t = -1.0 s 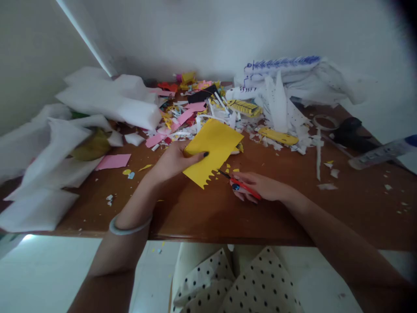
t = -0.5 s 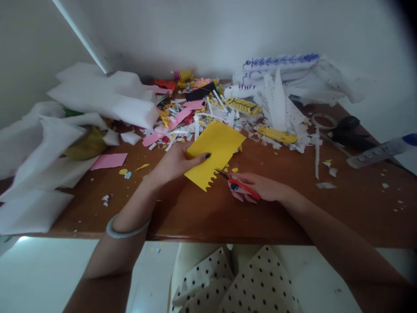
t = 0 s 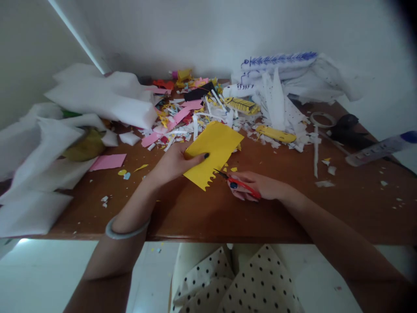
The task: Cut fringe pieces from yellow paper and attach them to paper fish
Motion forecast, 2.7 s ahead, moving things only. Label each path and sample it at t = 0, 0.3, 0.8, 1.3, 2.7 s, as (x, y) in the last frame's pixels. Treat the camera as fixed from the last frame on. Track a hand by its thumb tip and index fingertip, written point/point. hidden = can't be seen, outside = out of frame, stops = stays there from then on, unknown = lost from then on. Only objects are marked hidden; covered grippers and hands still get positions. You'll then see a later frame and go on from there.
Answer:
yellow paper sheet: (212, 152) (212, 152) (212, 153) (210, 148) (203, 154)
red-handled scissors: (238, 183) (238, 183) (238, 184) (237, 180) (247, 181)
left hand: (207, 157)/(205, 155) (206, 157)/(204, 155) (208, 157)/(205, 154) (212, 152)/(207, 152) (213, 150)/(206, 145)
right hand: (229, 187)/(236, 193) (229, 187)/(235, 191) (228, 186)/(235, 191) (228, 182)/(233, 188) (234, 175)/(233, 188)

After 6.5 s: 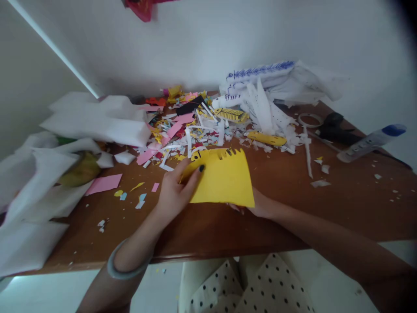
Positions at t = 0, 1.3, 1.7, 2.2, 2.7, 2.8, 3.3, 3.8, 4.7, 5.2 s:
yellow paper sheet: (218, 178) (221, 192) (221, 192) (218, 193) (211, 192) (205, 185) (207, 214) (214, 175) (194, 164) (203, 171)
red-handled scissors: hidden (249, 163) (248, 163) (246, 166) (245, 168) (249, 162) (236, 168) (244, 166) (235, 192) (236, 195)
left hand: (198, 170)/(192, 176) (208, 176)/(209, 176) (208, 176)/(208, 177) (206, 177)/(210, 175) (201, 175)/(201, 170) (196, 170)/(193, 166) (206, 191)/(206, 190) (199, 167)/(203, 167) (193, 165)/(190, 161) (200, 171)/(196, 169)
right hand: (223, 195)/(230, 203) (230, 172)/(242, 166) (230, 173)/(242, 167) (228, 175)/(241, 168) (229, 172)/(240, 167) (231, 169)/(240, 163) (229, 175)/(234, 169) (228, 172)/(236, 167) (226, 196)/(234, 197) (224, 200)/(233, 203)

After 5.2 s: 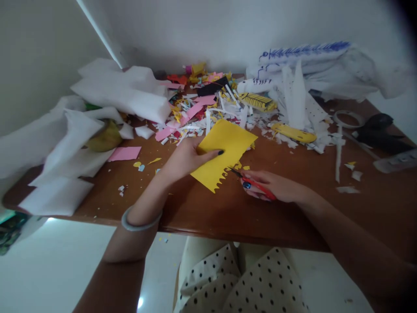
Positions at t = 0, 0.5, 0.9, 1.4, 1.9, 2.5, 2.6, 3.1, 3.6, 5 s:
red-handled scissors: (253, 183) (252, 183) (252, 183) (252, 183) (252, 183) (252, 183) (252, 183) (251, 180) (252, 181) (261, 192)
left hand: (220, 153)/(214, 151) (221, 155)/(214, 153) (220, 154)/(216, 152) (221, 153)/(215, 151) (222, 154)/(217, 153) (224, 151)/(221, 149) (225, 154)/(220, 151) (228, 154)/(221, 150) (230, 151)/(226, 151) (232, 156)/(224, 162)
right hand: (240, 186)/(248, 191) (241, 186)/(249, 191) (241, 186)/(236, 187) (242, 185)/(249, 191) (242, 185)/(247, 191) (243, 186)/(247, 190) (245, 185)/(247, 190) (241, 182)/(244, 186) (242, 180)/(241, 184) (243, 184)/(251, 188)

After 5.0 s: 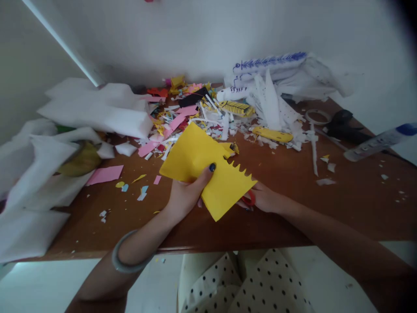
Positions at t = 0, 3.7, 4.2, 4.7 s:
yellow paper sheet: (206, 170) (235, 187) (235, 188) (231, 199)
red-handled scissors: (248, 199) hidden hidden (245, 168)
left hand: (215, 167)/(210, 173) (218, 178)/(217, 176) (218, 177)/(218, 173) unknown

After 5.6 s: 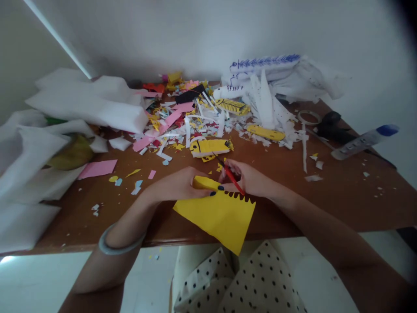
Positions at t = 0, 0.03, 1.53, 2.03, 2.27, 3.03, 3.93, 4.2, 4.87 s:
yellow paper sheet: (216, 211) (216, 211) (197, 156) (198, 155) (199, 155) (199, 156) (200, 157) stops
red-handled scissors: (230, 175) (230, 175) (231, 187) (232, 186) (231, 185) (231, 186) (231, 185) (232, 185) (241, 180)
left hand: (212, 195)/(214, 193) (211, 193)/(214, 189) (194, 153)/(192, 150) (196, 153)/(194, 150) (197, 154)/(195, 151) (196, 153)/(194, 151) (199, 153)/(196, 152) (200, 155)/(197, 154) (202, 155)/(201, 152)
right hand: (219, 196)/(225, 176) (219, 192)/(226, 174) (221, 189)/(229, 193) (221, 188)/(229, 194) (221, 189)/(229, 193) (221, 186)/(229, 192) (220, 187)/(228, 192) (221, 187)/(227, 193) (227, 177)/(217, 174)

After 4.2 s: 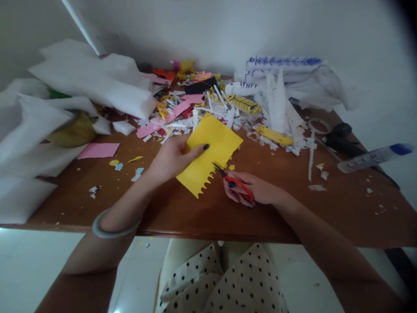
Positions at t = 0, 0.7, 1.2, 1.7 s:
yellow paper sheet: (208, 153) (209, 153) (202, 159) (206, 161)
red-handled scissors: (236, 184) (246, 180) (241, 182) (242, 192)
left hand: (207, 149)/(203, 148) (211, 149)/(208, 146) (216, 153)/(212, 148) (213, 150)/(207, 145)
right hand: (225, 185)/(230, 191) (233, 175)/(222, 172) (232, 179)/(229, 190) (227, 179)/(221, 184)

